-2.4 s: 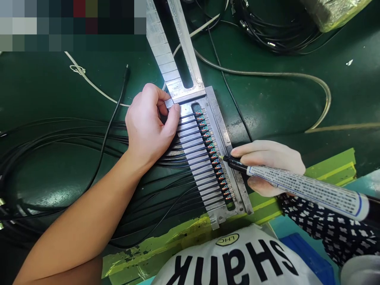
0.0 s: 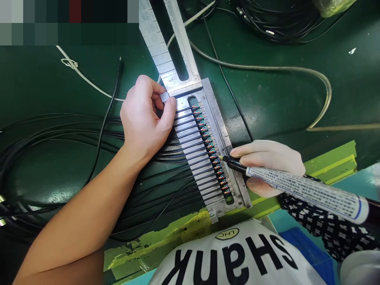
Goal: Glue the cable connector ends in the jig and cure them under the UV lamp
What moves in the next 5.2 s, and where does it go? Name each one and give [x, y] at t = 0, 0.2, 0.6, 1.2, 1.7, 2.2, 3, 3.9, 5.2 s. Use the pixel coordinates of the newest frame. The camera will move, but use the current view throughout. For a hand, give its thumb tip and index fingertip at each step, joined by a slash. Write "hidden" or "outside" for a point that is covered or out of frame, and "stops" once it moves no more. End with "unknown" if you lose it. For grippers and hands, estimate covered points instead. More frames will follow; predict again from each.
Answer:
glue dispenser syringe with white label: [300, 187] [305, 191] [306, 200] [308, 199] [308, 199] [305, 196] [310, 199] [309, 206] [310, 205]
left hand: [175, 103]/[168, 97] [175, 104]/[166, 98] [171, 105]/[166, 98] [174, 104]/[168, 98] [172, 105]/[167, 98] [172, 106]/[166, 98] [180, 113]/[171, 98] [183, 120]/[173, 98] [180, 121]/[177, 105]
right hand: [238, 185]/[237, 169] [245, 189]/[243, 170] [245, 191]/[242, 178] [246, 191]/[245, 178] [247, 192]/[245, 178] [244, 190]/[243, 176] [246, 191]/[244, 179] [246, 198]/[246, 183] [247, 198]/[247, 184]

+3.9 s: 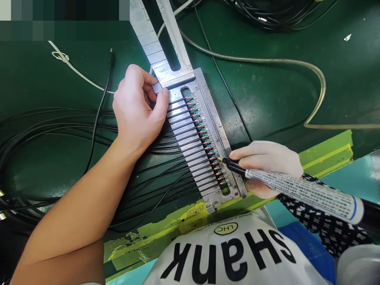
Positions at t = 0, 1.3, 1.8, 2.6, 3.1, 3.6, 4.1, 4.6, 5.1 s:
glue dispenser syringe with white label: [298, 188] [299, 187] [297, 186] [303, 197] [303, 196] [305, 196] [302, 194] [310, 210] [305, 204]
left hand: [175, 110]/[164, 88] [172, 111]/[169, 95] [173, 122]/[172, 80] [172, 99]/[163, 88] [177, 109]/[167, 87] [179, 117]/[170, 84] [178, 115]/[167, 84] [177, 109]/[166, 86] [175, 106]/[166, 89]
right hand: [238, 185]/[237, 170] [239, 184]/[238, 171] [240, 184]/[237, 169] [245, 193]/[242, 178] [243, 191]/[240, 178] [244, 191]/[243, 176] [242, 190]/[241, 175] [255, 204]/[246, 185] [248, 199]/[243, 183]

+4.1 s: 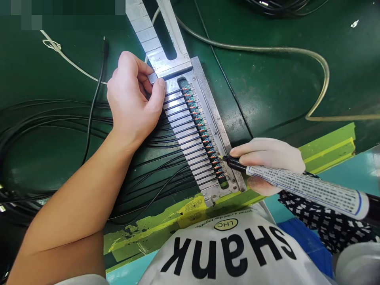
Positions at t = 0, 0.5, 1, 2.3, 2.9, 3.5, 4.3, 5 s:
glue dispenser syringe with white label: [301, 184] [309, 200] [304, 195] [305, 194] [315, 207] [308, 205] [308, 203] [315, 217]
left hand: [173, 104]/[162, 72] [172, 98]/[161, 75] [170, 95]/[161, 77] [164, 87]/[154, 78] [170, 92]/[158, 82] [173, 91]/[157, 88] [168, 89]/[156, 82] [166, 89]/[156, 79]
right hand: [239, 182]/[238, 166] [252, 196]/[244, 177] [245, 191]/[241, 175] [247, 189]/[241, 174] [258, 201]/[248, 181] [251, 200]/[245, 182] [250, 199]/[245, 180] [262, 211]/[250, 190]

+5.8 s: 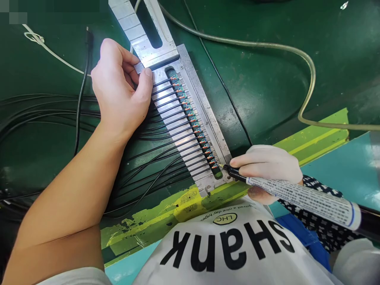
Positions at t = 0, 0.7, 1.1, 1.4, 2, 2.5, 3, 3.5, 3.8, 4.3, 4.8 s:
glue dispenser syringe with white label: [298, 196] [298, 193] [295, 191] [303, 200] [299, 201] [301, 203] [299, 200] [299, 199] [301, 201] [301, 201] [342, 193]
slotted metal jig with hinged lid: [189, 121] [190, 121] [190, 121] [189, 121] [190, 120] [190, 120] [189, 120] [189, 119] [190, 120] [190, 120] [192, 128]
left hand: [155, 73]/[142, 80] [152, 79]/[141, 67] [153, 79]/[141, 66] [153, 80]/[141, 67] [156, 83]/[143, 74] [154, 80]/[141, 66] [155, 79]/[141, 70] [159, 78]/[141, 66] [161, 77]/[137, 63] [148, 73]/[139, 63] [148, 74]/[136, 64]
right hand: [249, 197]/[238, 177] [248, 195]/[238, 175] [240, 192]/[237, 171] [251, 198]/[242, 178] [249, 199]/[239, 181] [249, 202]/[240, 183] [249, 199]/[239, 180] [251, 198]/[240, 181] [253, 199]/[240, 184] [255, 198]/[241, 183] [272, 195]/[257, 173]

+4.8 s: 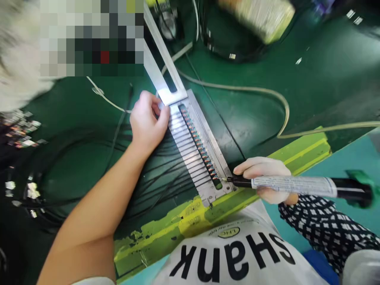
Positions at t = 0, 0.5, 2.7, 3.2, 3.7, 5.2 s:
glue dispenser syringe with white label: [297, 185] [309, 112] hidden [17, 94] outside [347, 63]
slotted metal jig with hinged lid: [197, 146] [202, 164] stops
stained white rag: [17, 55] [17, 55] [15, 51] [26, 55] hidden outside
yellowish taped syringe sleeve: [261, 14] [261, 14] [261, 14] [261, 14] [261, 14] [201, 86]
left hand: [167, 111]/[160, 106] [230, 103]/[225, 105] outside outside unknown
right hand: [256, 193]/[244, 177] [370, 91]/[339, 94] unknown

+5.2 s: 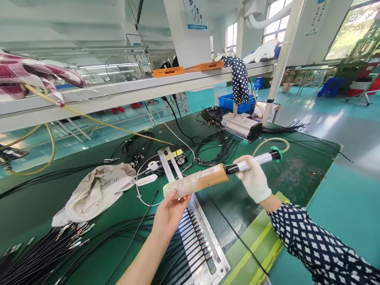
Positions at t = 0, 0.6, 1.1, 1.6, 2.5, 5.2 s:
glue dispenser syringe with white label: [251, 162] [232, 173] [207, 147] [206, 149] [204, 152] [204, 152]
slotted metal jig with hinged lid: [199, 241] [199, 241] [199, 241] [192, 233] [203, 227] hidden
looped bundle of black cables: [119, 249] [119, 249] [119, 249] [119, 249] [119, 249] [266, 190]
yellowish taped syringe sleeve: [196, 182] [201, 194] [217, 165] [213, 165] [206, 166] [206, 166]
left hand: [177, 192]/[175, 187] [183, 208]/[182, 204] [162, 258]/[162, 248] unknown
right hand: [250, 157]/[243, 159] [228, 168]/[215, 164] [198, 146]/[202, 145] [153, 158]/[155, 153] [224, 281]/[216, 266] unknown

